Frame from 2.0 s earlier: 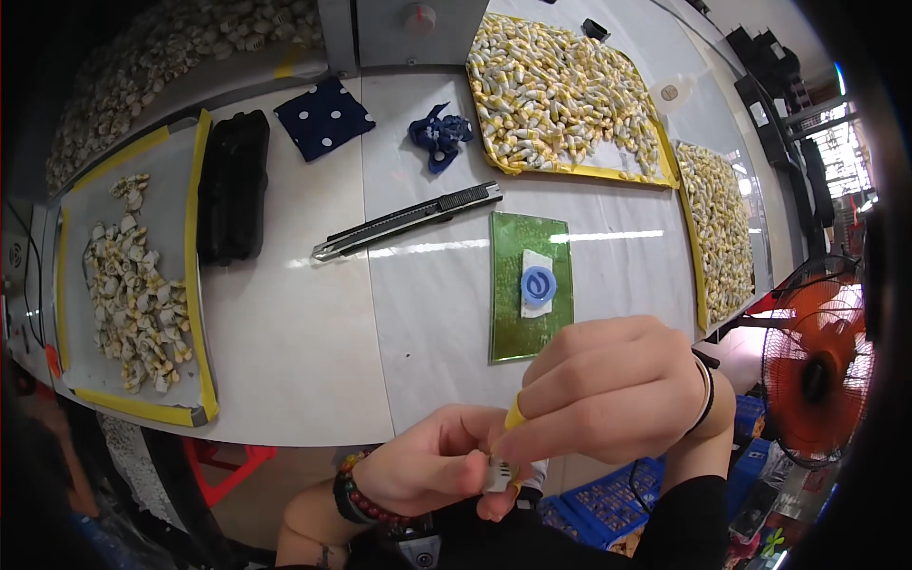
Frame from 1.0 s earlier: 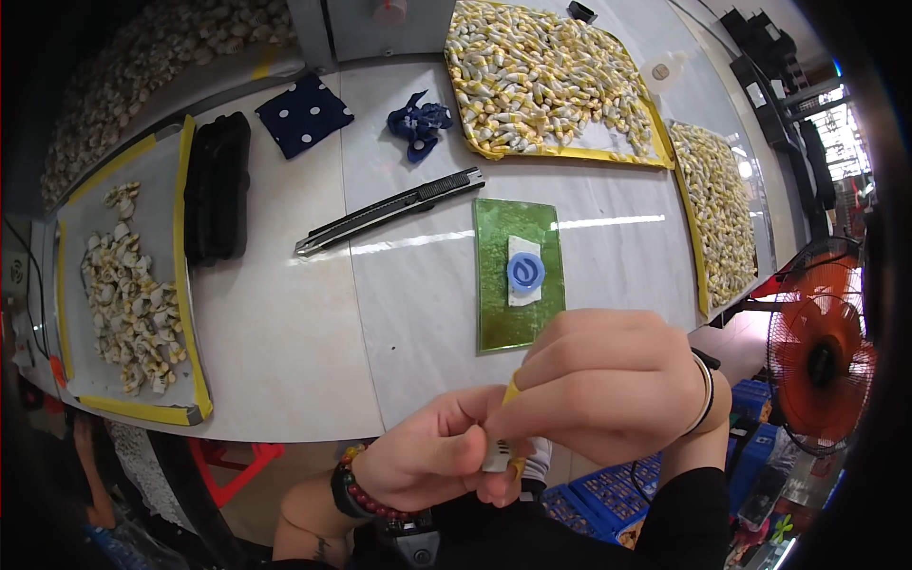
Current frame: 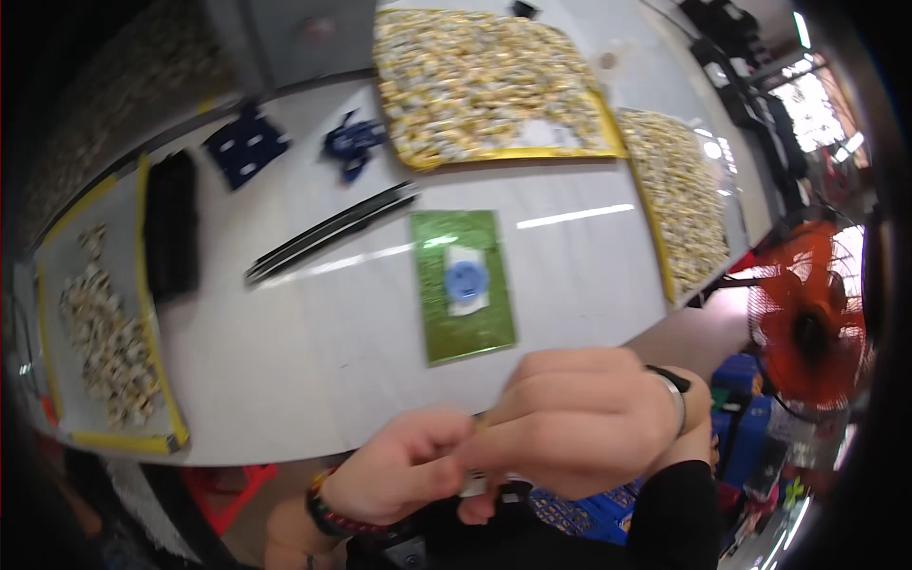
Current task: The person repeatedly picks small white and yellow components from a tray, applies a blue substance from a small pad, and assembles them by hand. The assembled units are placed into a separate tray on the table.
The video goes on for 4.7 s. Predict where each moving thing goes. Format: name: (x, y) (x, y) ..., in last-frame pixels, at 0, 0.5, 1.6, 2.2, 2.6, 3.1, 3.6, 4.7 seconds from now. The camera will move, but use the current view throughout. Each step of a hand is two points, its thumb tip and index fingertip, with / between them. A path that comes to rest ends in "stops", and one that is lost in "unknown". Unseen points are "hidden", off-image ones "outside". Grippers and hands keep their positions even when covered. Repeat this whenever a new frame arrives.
white and yellow figurine torso: (475, 484) (400, 485) (384, 515) (398, 490) (418, 484) (432, 488) (421, 461) (156, 472)
small white and yellow figurine limb: (437, 482) (414, 503) (403, 536) (429, 501) (451, 488) (452, 496) (445, 486) (177, 493)
small white and yellow figurine limb: hidden hidden hidden (470, 286) (446, 461) (437, 475) (441, 462) (179, 482)
left hand: (445, 471)/(494, 469) (386, 528)/(411, 460) (376, 559)/(401, 491) (437, 533)/(390, 466) (459, 512)/(411, 467) (456, 502)/(422, 467) (458, 471)/(415, 432) (185, 465)/(168, 446)
right hand: (488, 447)/(477, 452) (700, 192)/(703, 183) (507, 293)/(497, 281) (500, 303)/(497, 295) (466, 450)/(472, 448) (460, 466)/(458, 467) (448, 458)/(463, 461) (488, 471)/(467, 449)

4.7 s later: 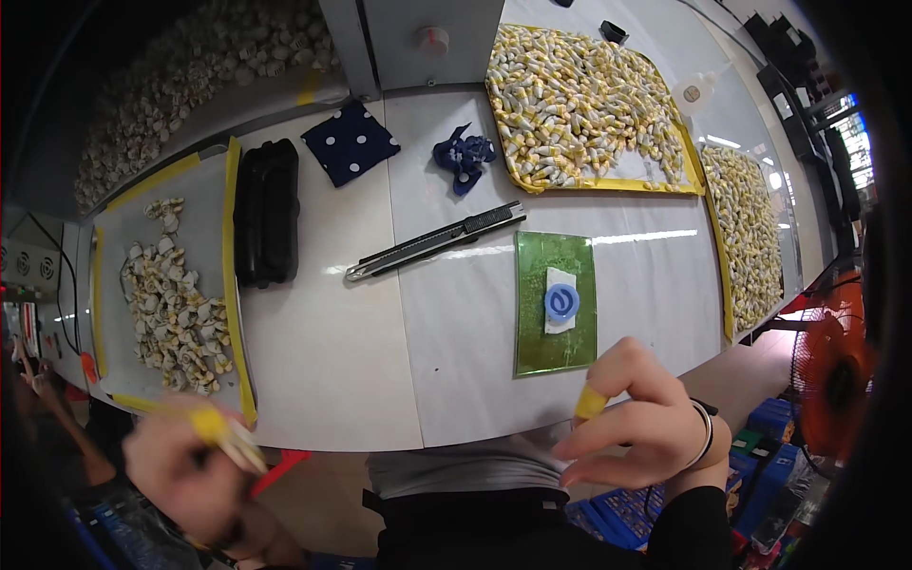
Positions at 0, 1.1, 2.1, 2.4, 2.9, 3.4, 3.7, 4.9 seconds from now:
white and yellow figurine torso: hidden (357, 563) (466, 521) (471, 518) (471, 499) (483, 461) (504, 463) (535, 481)
small white and yellow figurine limb: hidden (688, 180) (613, 295) (600, 309) (591, 328) (579, 351) (541, 434) (546, 462)
left hand: (261, 435)/(251, 416) outside/(381, 533) (448, 544)/(496, 503) (445, 546)/(493, 503) (441, 529)/(488, 482) (454, 464)/(503, 447) (473, 453)/(521, 454) (508, 452)/(561, 469)
right hand: (565, 472)/(558, 449) (693, 195)/(690, 178) (626, 295)/(632, 283) (618, 313)/(613, 305) (592, 302)/(586, 292) (603, 350)/(596, 344) (563, 425)/(556, 420) (563, 453)/(555, 437)

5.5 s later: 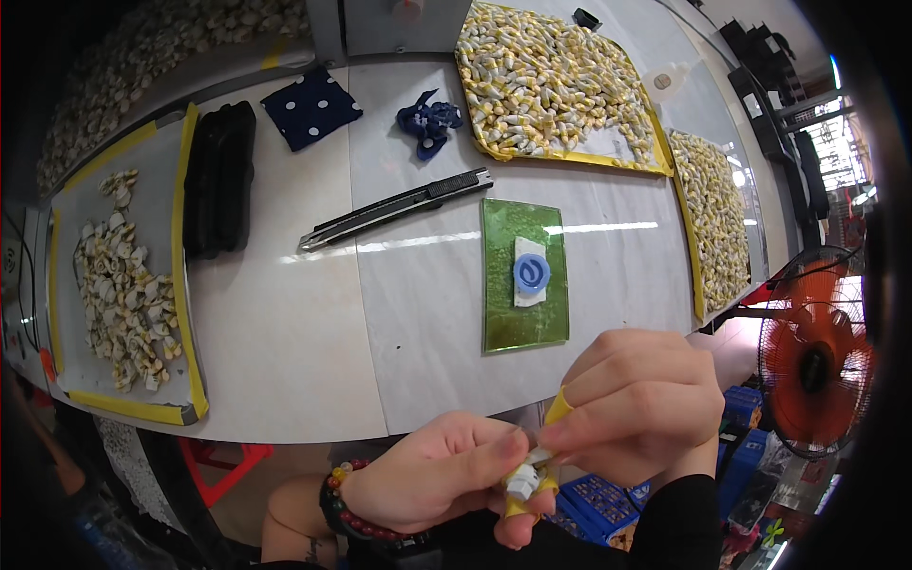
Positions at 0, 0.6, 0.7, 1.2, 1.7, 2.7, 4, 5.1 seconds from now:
white and yellow figurine torso: (522, 480) (480, 473) (470, 491) (477, 518) (452, 520) (454, 489) (485, 469) (494, 460)
small white and yellow figurine limb: (540, 456) (480, 495) (479, 516) (490, 541) (467, 543) (472, 513) (516, 480) (507, 491)
small white and yellow figurine limb: hidden hidden hidden hidden hidden (544, 273) (515, 455) (518, 464)
left hand: (507, 430)/(547, 485) (475, 508)/(505, 448) (468, 527)/(499, 462) (470, 555)/(499, 497) (447, 556)/(478, 501) (449, 524)/(465, 460) (509, 487)/(491, 449) (512, 471)/(499, 429)
right hand: (546, 440)/(549, 423) (736, 216)/(741, 203) (727, 201)/(731, 193) (710, 208)/(714, 199) (711, 207)/(713, 201) (577, 286)/(571, 274) (537, 442)/(539, 439) (531, 467)/(539, 462)

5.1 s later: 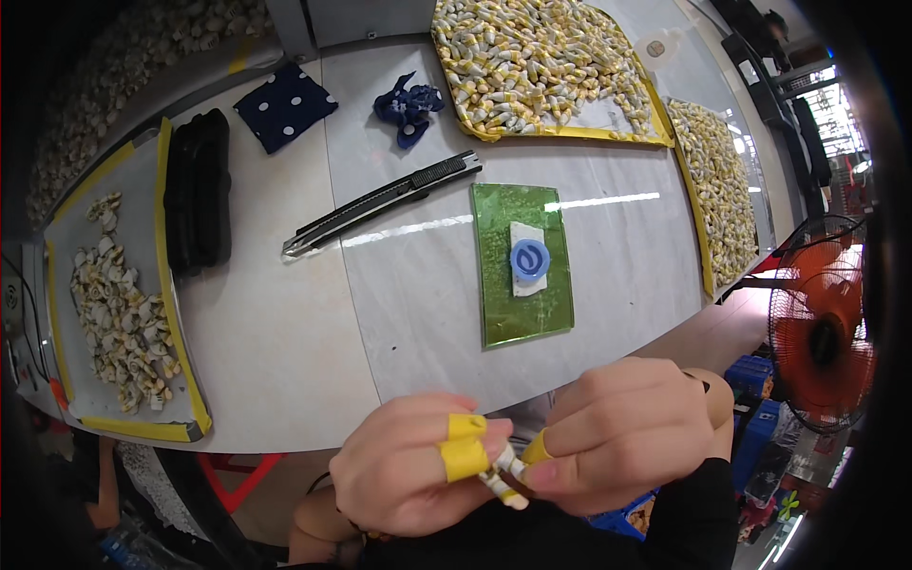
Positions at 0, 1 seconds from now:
small white and yellow figurine limb: (516, 467) (502, 480)
left hand: (513, 471)/(496, 431) (503, 499)/(509, 472)
right hand: (531, 469)/(537, 466) (520, 497)/(515, 477)

